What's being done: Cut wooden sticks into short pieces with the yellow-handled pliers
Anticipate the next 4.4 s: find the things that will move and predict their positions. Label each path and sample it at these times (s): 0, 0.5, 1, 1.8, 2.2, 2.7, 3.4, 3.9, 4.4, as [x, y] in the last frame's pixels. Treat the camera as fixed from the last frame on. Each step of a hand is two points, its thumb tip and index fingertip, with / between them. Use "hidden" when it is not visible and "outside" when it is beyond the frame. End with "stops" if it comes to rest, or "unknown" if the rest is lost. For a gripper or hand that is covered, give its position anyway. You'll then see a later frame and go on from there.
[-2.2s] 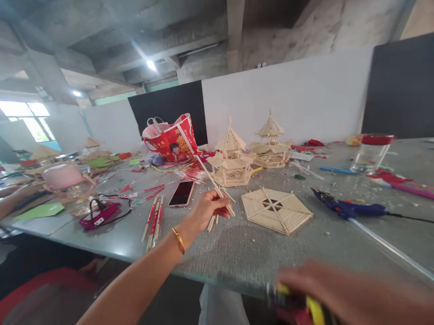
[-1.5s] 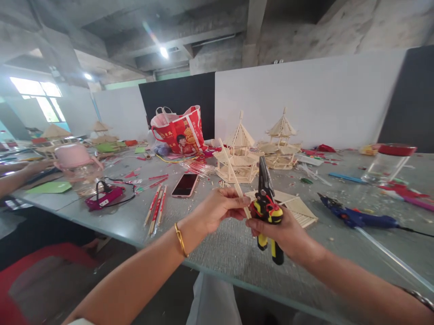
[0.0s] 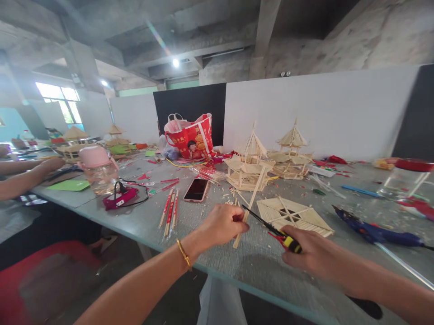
yellow-handled pliers: [288, 241] [286, 241] [282, 250] [286, 243] [280, 245] [280, 246] [300, 205] [296, 201] [292, 216]
bunch of thin wooden sticks: [250, 208] [250, 209] [243, 223] [240, 218] [235, 215] [236, 212] [232, 220] [219, 201] [227, 182]
left hand: [248, 227]/[240, 231] [246, 230]/[235, 231] [240, 241]/[231, 241] [241, 224]/[243, 234] [237, 226]/[236, 232] [236, 222]/[235, 230] [225, 219]/[221, 229] [227, 203]/[221, 214] [232, 186]/[233, 194]
right hand: [285, 249]/[284, 249] [283, 252]/[281, 252] [290, 274]/[285, 268] [295, 269]/[289, 264] [288, 272]/[284, 272] [285, 275]/[283, 268] [280, 212]/[283, 204] [277, 211]/[278, 210] [273, 220]/[276, 219]

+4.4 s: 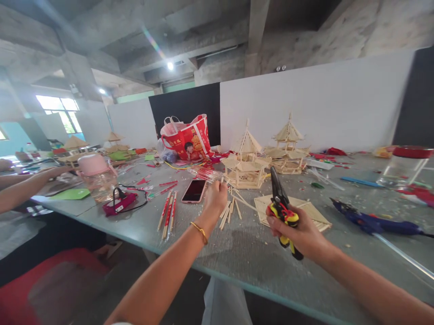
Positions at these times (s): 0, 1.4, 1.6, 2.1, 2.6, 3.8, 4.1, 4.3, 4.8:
yellow-handled pliers: [283, 212] [314, 194] [312, 195] [309, 197] [302, 201] [310, 199] [305, 202] stops
bunch of thin wooden sticks: [222, 181] [241, 213] [246, 188] [247, 200] [250, 201] stops
left hand: [226, 185]/[228, 193] [243, 210]/[238, 213] [250, 197]/[247, 201] [252, 206]/[250, 206] [256, 211]/[253, 211] [255, 202]/[252, 205] stops
right hand: [265, 216]/[269, 215] [297, 199]/[296, 196] [295, 201]/[294, 197] [293, 204]/[293, 199] [282, 209]/[286, 206] [289, 201]/[292, 201] [286, 204]/[289, 204] stops

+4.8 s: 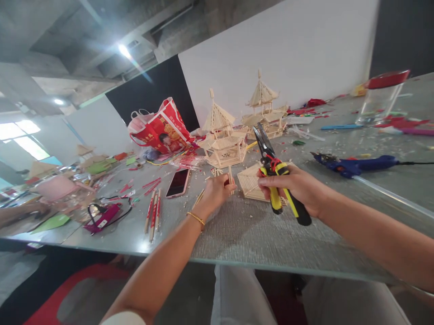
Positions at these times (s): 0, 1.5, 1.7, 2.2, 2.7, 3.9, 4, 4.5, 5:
yellow-handled pliers: [275, 172] [275, 174] [272, 187] [268, 204] [265, 204] [255, 198] [255, 196] [254, 210] [251, 213]
bunch of thin wooden sticks: [231, 180] [228, 187] [224, 189] [221, 197] [218, 206] [214, 190] [213, 186] [212, 192] [203, 193]
left hand: [235, 185]/[234, 187] [239, 192]/[232, 190] [230, 193]/[225, 194] [223, 209]/[220, 211] [222, 217]/[217, 215] [214, 195]/[214, 204] [211, 192]/[215, 200] [211, 198]/[215, 205] [203, 198]/[203, 210]
right hand: [258, 182]/[262, 179] [257, 182]/[260, 180] [262, 190]/[265, 186] [261, 210]/[260, 200] [257, 218]/[260, 215] [258, 217]/[258, 213] [257, 216]/[257, 211] [262, 233]/[258, 227] [256, 236]/[253, 229]

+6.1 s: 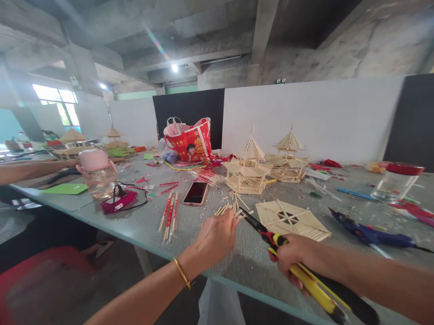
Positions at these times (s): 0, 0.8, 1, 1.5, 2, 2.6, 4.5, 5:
yellow-handled pliers: [279, 243] [293, 252] [301, 207] [311, 194] [314, 194] [328, 188] [318, 192] [322, 189]
bunch of thin wooden sticks: [236, 213] [227, 204] hidden hidden hidden hidden hidden hidden
left hand: [235, 219]/[234, 227] [226, 203]/[225, 211] [232, 200]/[231, 204] [234, 189]/[230, 195] [229, 192]/[226, 197] [226, 192]/[223, 194] [239, 201]/[239, 200] [237, 198]/[233, 195]
right hand: [283, 271]/[276, 264] [300, 279]/[285, 273] [297, 225]/[284, 218] [299, 201]/[295, 196] [310, 195]/[302, 194] [323, 190]/[315, 186] [314, 197]/[305, 190] [318, 194]/[310, 187]

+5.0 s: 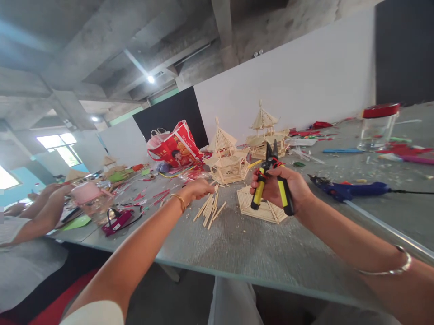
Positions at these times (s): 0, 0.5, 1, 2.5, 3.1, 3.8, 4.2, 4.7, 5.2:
yellow-handled pliers: [271, 169] [265, 174] [264, 175] [266, 175] [265, 176] [264, 173] [264, 175] [267, 172] [262, 177]
short wooden stick: hidden hidden hidden [231, 230] [231, 228] [231, 228] [232, 231] [227, 215] [228, 215]
left hand: [214, 194]/[208, 193] [218, 198]/[213, 201] [217, 191]/[215, 187] [231, 205]/[227, 206] [233, 233]/[232, 240] [219, 181]/[216, 183] [238, 230]/[227, 237] [220, 213]/[218, 217] [191, 225]/[190, 222]
right hand: [269, 174]/[261, 170] [262, 180]/[255, 176] [262, 181]/[253, 177] [262, 180]/[255, 177] [261, 182]/[257, 178] [261, 180]/[256, 177] [262, 181]/[255, 178] [265, 177]/[258, 173] [260, 182]/[252, 180]

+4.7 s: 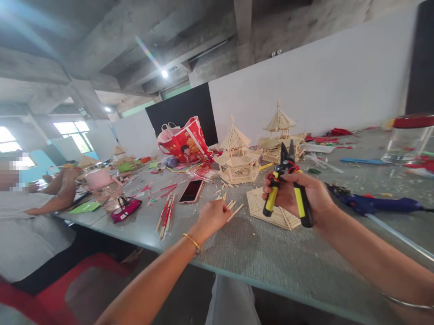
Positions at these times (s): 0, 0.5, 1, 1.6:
yellow-handled pliers: [286, 173] [280, 178] [300, 172] [275, 186]
left hand: [228, 211]/[226, 215] [198, 219]/[197, 216] [184, 226]/[187, 227] [167, 242]/[169, 240]
right hand: [283, 178]/[275, 173] [277, 183]/[269, 179] [284, 180]/[291, 181] [265, 193]/[280, 190]

